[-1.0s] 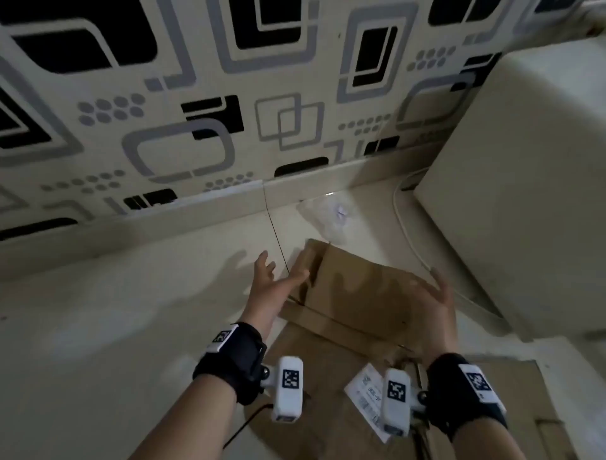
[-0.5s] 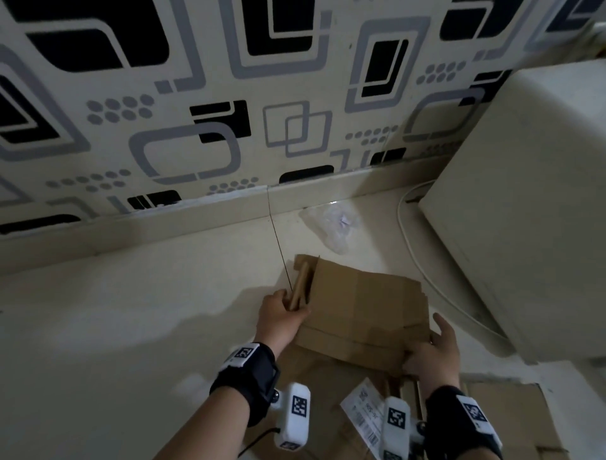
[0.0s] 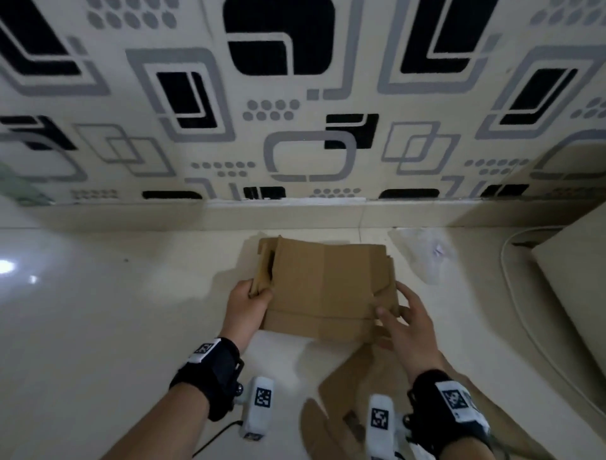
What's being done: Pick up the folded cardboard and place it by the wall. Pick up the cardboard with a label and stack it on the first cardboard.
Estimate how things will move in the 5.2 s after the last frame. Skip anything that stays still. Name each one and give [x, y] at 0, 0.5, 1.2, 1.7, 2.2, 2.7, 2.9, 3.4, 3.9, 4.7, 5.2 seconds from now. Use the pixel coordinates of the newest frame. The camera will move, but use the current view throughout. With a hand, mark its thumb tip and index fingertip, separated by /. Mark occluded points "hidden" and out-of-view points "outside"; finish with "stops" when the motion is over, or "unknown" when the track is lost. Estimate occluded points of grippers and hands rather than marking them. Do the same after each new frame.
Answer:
small folded plain cardboard: [327, 287] [260, 267] [261, 265] [262, 270] [262, 270] [262, 270] [262, 270] [262, 270] hidden hidden hidden
flat cardboard with white shipping label: [393, 415] [393, 415] [393, 415] [393, 415] [393, 415] [412, 421] [406, 380] [404, 347] [291, 289] [260, 291] [258, 289]
left hand: [272, 290]/[273, 294] [219, 295]/[207, 263] [221, 291]/[197, 256] [346, 327]/[342, 296] [382, 385]/[364, 341] [379, 352]/[372, 330] [364, 311]/[363, 297] [351, 297]/[348, 279] [225, 302]/[229, 274] [209, 302]/[191, 285] [219, 287]/[192, 261]
right hand: [379, 309]/[392, 283] [311, 289]/[310, 270] [306, 297]/[327, 265] [394, 326]/[429, 295] [463, 412]/[489, 376] [456, 405]/[494, 376] [467, 405]/[515, 392] [496, 388]/[497, 374] [364, 304]/[376, 278] [322, 305]/[334, 279] [315, 297]/[350, 265]

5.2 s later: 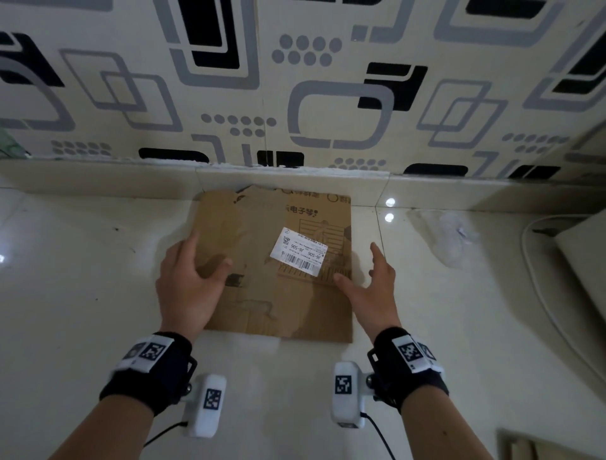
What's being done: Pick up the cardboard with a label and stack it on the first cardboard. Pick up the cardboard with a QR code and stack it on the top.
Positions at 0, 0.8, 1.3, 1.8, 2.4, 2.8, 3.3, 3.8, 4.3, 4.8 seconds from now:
flattened cardboard box with QR code: [540, 449] [540, 449] [540, 449] outside [519, 380] [521, 372] [459, 266] [282, 252] [267, 253] [267, 250]
left hand: [228, 259]/[195, 229] [506, 438]/[499, 378] outside/[510, 439] [493, 374]/[477, 352] [413, 342]/[403, 322] [415, 334]/[406, 312] [346, 261]/[332, 242] [195, 286]/[190, 264] [184, 285]/[173, 272] [188, 278]/[172, 259]
right hand: [334, 275]/[372, 242] [489, 367]/[541, 355] [534, 394]/[572, 387] [572, 364]/outside [586, 423]/outside outside [558, 322]/[576, 309] [370, 256]/[387, 235] [338, 259]/[360, 240] [340, 261]/[359, 239]

